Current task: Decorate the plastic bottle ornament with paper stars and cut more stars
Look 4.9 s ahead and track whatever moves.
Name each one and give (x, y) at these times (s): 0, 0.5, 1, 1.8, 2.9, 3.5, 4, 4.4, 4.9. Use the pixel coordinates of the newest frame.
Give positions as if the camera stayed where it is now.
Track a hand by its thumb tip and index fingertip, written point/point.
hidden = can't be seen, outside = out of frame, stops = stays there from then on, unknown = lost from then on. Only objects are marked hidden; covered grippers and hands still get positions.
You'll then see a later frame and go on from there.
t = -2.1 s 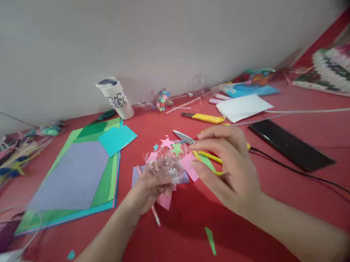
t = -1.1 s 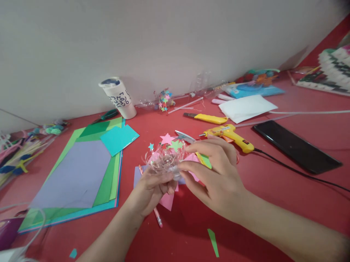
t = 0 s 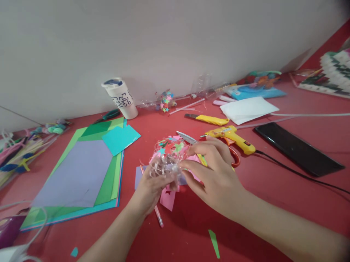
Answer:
clear plastic bottle ornament with a few paper stars: (166, 159) (165, 156) (167, 158) (168, 157) (182, 126) (170, 117) (168, 117) (165, 116) (167, 119)
left hand: (178, 172)/(174, 163) (175, 170)/(168, 164) (179, 175)/(168, 177) (177, 171)/(173, 164) (188, 145)/(184, 134) (179, 133)/(170, 134) (175, 130)/(164, 117) (170, 128)/(159, 114) (173, 130)/(163, 117)
right hand: (188, 165)/(182, 167) (190, 167)/(182, 169) (189, 167)/(183, 169) (190, 168)/(184, 169) (208, 100)/(204, 99) (195, 112)/(184, 119) (182, 117)/(186, 124) (182, 119)/(187, 126) (184, 118)/(193, 126)

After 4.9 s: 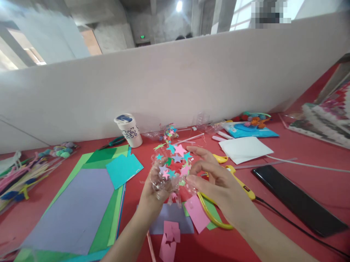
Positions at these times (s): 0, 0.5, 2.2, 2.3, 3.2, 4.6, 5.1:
left hand: (177, 181)/(168, 161) (178, 189)/(170, 169) (175, 189)/(164, 167) (175, 187)/(164, 166) unknown
right hand: (187, 175)/(195, 184) (191, 176)/(192, 184) (188, 186)/(185, 186) (189, 183)/(188, 183) (189, 180)/(184, 182) (193, 177)/(194, 182) (196, 176)/(194, 178)

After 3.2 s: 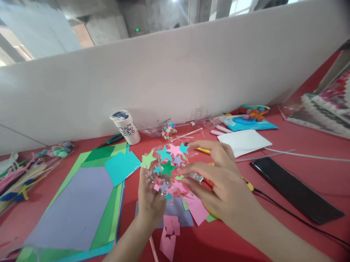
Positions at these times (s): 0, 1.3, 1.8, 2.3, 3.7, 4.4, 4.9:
clear plastic bottle ornament with a few paper stars: (167, 171) (170, 169) (166, 167) (166, 167) (172, 165) (176, 168) (175, 167)
right hand: (186, 174)/(181, 177) (191, 172)/(191, 177) (194, 171)/(191, 172) (193, 173)/(192, 173) (200, 169)/(194, 171) (198, 170)/(189, 171) (197, 172)/(186, 169)

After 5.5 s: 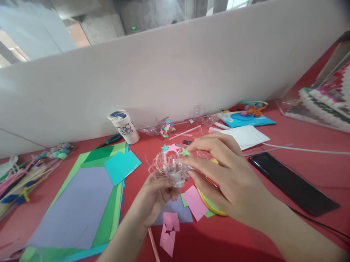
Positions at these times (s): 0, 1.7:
left hand: (176, 180)/(179, 181) (168, 175)/(163, 164)

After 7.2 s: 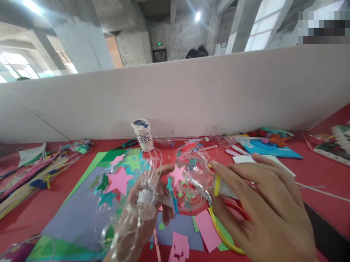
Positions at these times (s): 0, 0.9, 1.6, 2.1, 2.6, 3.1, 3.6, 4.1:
clear plastic bottle ornament with a few paper stars: hidden (140, 185) (130, 182) (145, 172) (143, 172) (137, 172) (139, 170) (140, 169)
star-covered plastic bottle ornament with yellow neck ring: (192, 178) (195, 177) (198, 167) (195, 176) (195, 181) (187, 175) stops
right hand: (221, 186)/(213, 168) (220, 184)/(224, 170) (216, 175)/(218, 161) (194, 166)/(186, 162) (196, 176)/(191, 166) (206, 183)/(192, 167) (192, 182)/(187, 166) (191, 178)/(187, 168)

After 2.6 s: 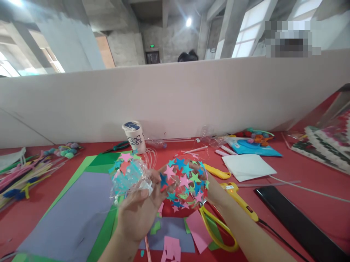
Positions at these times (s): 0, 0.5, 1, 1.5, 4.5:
clear plastic bottle ornament with a few paper stars: (131, 176) (126, 176) (128, 174) (129, 173) (168, 192)
star-covered plastic bottle ornament with yellow neck ring: (185, 182) (177, 177) (175, 178) (175, 178) (187, 162)
left hand: (149, 190)/(153, 181) (144, 184)/(147, 165) (146, 178)/(149, 159) (148, 178)/(149, 158) (169, 205)/(158, 197)
right hand: (186, 177)/(181, 168) (195, 184)/(182, 169) (181, 183)/(178, 167) (181, 180)/(178, 170) (221, 200)/(217, 198)

